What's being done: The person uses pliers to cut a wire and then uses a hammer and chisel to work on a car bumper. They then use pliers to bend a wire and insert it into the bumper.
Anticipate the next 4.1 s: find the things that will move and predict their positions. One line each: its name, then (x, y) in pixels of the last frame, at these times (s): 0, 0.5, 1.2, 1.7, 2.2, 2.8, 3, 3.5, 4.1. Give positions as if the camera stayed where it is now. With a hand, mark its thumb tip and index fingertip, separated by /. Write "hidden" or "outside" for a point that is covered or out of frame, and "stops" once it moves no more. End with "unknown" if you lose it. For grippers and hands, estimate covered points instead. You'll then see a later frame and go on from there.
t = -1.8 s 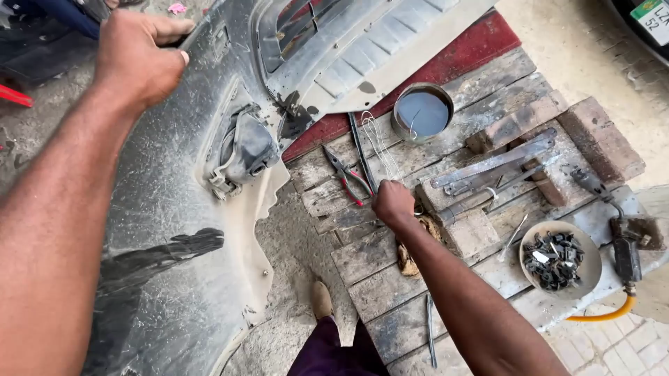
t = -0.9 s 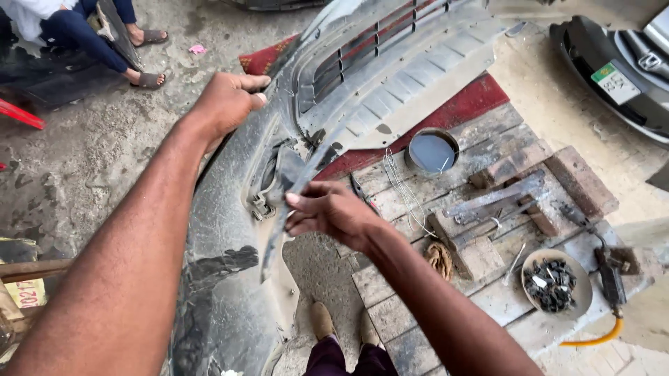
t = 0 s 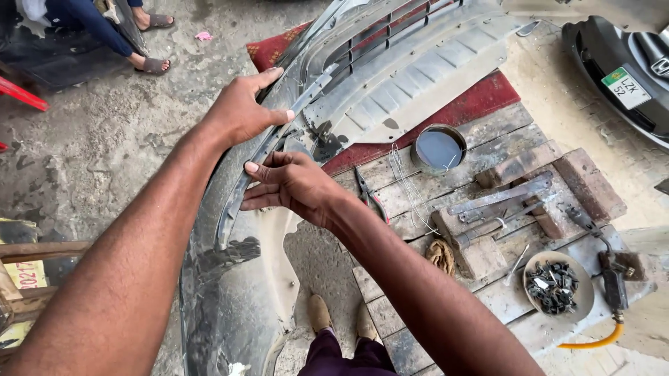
dusty grey car bumper: (305, 127) (305, 127) (308, 97) (331, 98) (328, 88) (323, 91) (323, 91) (325, 92) (322, 99)
long curved grey plastic strip: (259, 149) (271, 135) (264, 139) (271, 138) (270, 137) (260, 135) (260, 132) (258, 132) (245, 140)
left hand: (291, 119)/(279, 73) (281, 113)/(278, 111) (284, 123)/(273, 83) (283, 122)/(280, 118) (263, 100)/(274, 79) (263, 93)/(276, 81) (264, 93)/(276, 80) (261, 96)/(276, 79) (251, 89)/(267, 75)
right hand: (247, 162)/(258, 174) (253, 145)/(262, 158) (288, 125)/(302, 114) (290, 111)/(306, 100) (281, 113)/(304, 92) (271, 102)/(295, 81) (269, 99)/(293, 78) (268, 100)/(292, 80) (261, 112)/(288, 88)

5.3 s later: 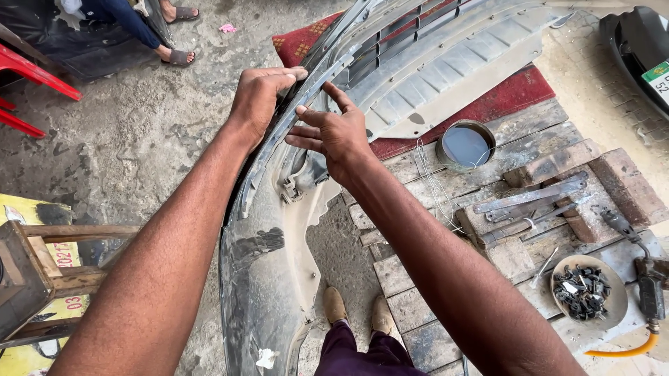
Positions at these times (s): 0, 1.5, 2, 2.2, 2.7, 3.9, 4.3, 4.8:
dusty grey car bumper: (358, 92) (359, 80) (358, 79) (360, 79) (360, 77) (363, 84) (360, 87) (356, 87)
long curved grey plastic strip: (275, 136) (291, 125) (293, 122) (294, 120) (293, 118) (290, 121) (295, 123) (286, 122)
left hand: (291, 81)/(306, 68) (307, 89)/(312, 69) (308, 87)/(312, 70) (308, 86)/(313, 70) (307, 86)/(312, 70) (302, 88)/(312, 69) stops
right hand: (296, 112)/(326, 85) (304, 102)/(333, 72) (305, 98)/(331, 68) (306, 97)/(333, 66) (306, 96)/(332, 64) (302, 100)/(336, 69) (308, 106)/(329, 87) (299, 111)/(312, 93)

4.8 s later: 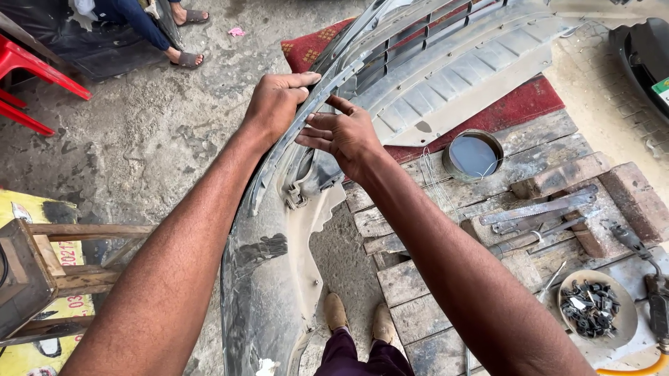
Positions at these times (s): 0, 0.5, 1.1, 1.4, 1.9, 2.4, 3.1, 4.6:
right hand: (307, 116)/(321, 98) (309, 113)/(324, 92) (308, 110)/(325, 89) stops

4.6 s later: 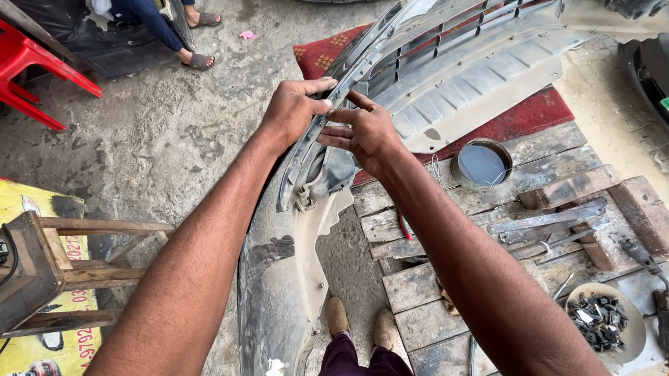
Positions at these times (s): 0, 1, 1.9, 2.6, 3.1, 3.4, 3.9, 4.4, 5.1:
long curved grey plastic strip: (315, 127) (310, 130) (304, 142) (307, 135) (310, 133) (312, 132) stops
right hand: (326, 116)/(343, 92) (322, 118)/(339, 98) (317, 131)/(330, 106) (321, 124)/(336, 99) (323, 121)/(342, 98) (322, 117)/(339, 97) (322, 117)/(339, 99) (325, 118)/(335, 100) (326, 113)/(325, 100)

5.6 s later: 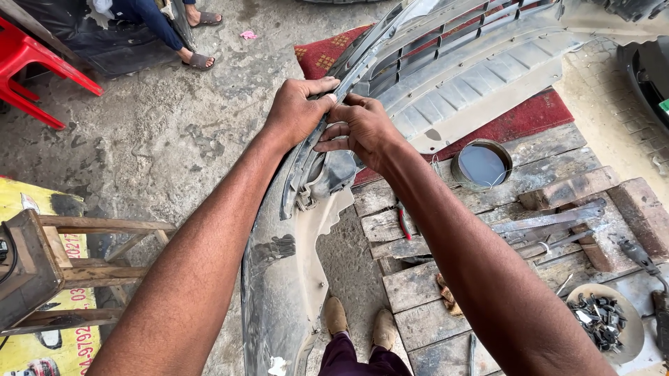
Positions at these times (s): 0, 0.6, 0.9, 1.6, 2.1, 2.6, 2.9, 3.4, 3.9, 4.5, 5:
long curved grey plastic strip: (316, 133) (317, 133) (347, 147) (352, 157) (346, 165) (316, 167) (307, 166) (310, 167) (296, 158) (297, 156) (302, 151)
right hand: (324, 114)/(324, 102) (327, 116)/(324, 102) (349, 144)/(335, 106) (353, 154)/(342, 121) (346, 160)/(332, 134) (321, 156)/(316, 135) (318, 151)/(318, 129) (321, 148)/(315, 120) (311, 143)/(311, 121) (308, 143)/(305, 130) (311, 143)/(311, 130)

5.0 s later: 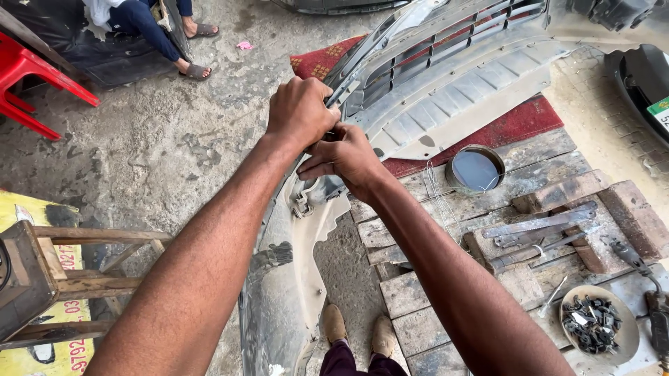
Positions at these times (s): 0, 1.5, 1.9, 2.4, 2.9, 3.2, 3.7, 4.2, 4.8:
dusty grey car bumper: (368, 108) (387, 91) (388, 89) (387, 90) (385, 89) (385, 90) (386, 88) (384, 91) (379, 91)
long curved grey plastic strip: (297, 159) (313, 144) stops
left hand: (337, 109)/(335, 99) (334, 113)/(322, 109) (336, 112)/(323, 107) (335, 114)/(321, 108) (339, 108)/(323, 106) (340, 104)/(323, 106) (337, 108)/(336, 104) (337, 108)/(322, 101) (344, 98)/(327, 91)
right hand: (306, 151)/(306, 138) (339, 104)/(357, 80) (340, 104)/(357, 78) (339, 108)/(356, 80) (337, 111)/(353, 81) (336, 110)/(352, 81) (343, 103)/(353, 79) (337, 121)/(351, 78) (337, 133)/(355, 77)

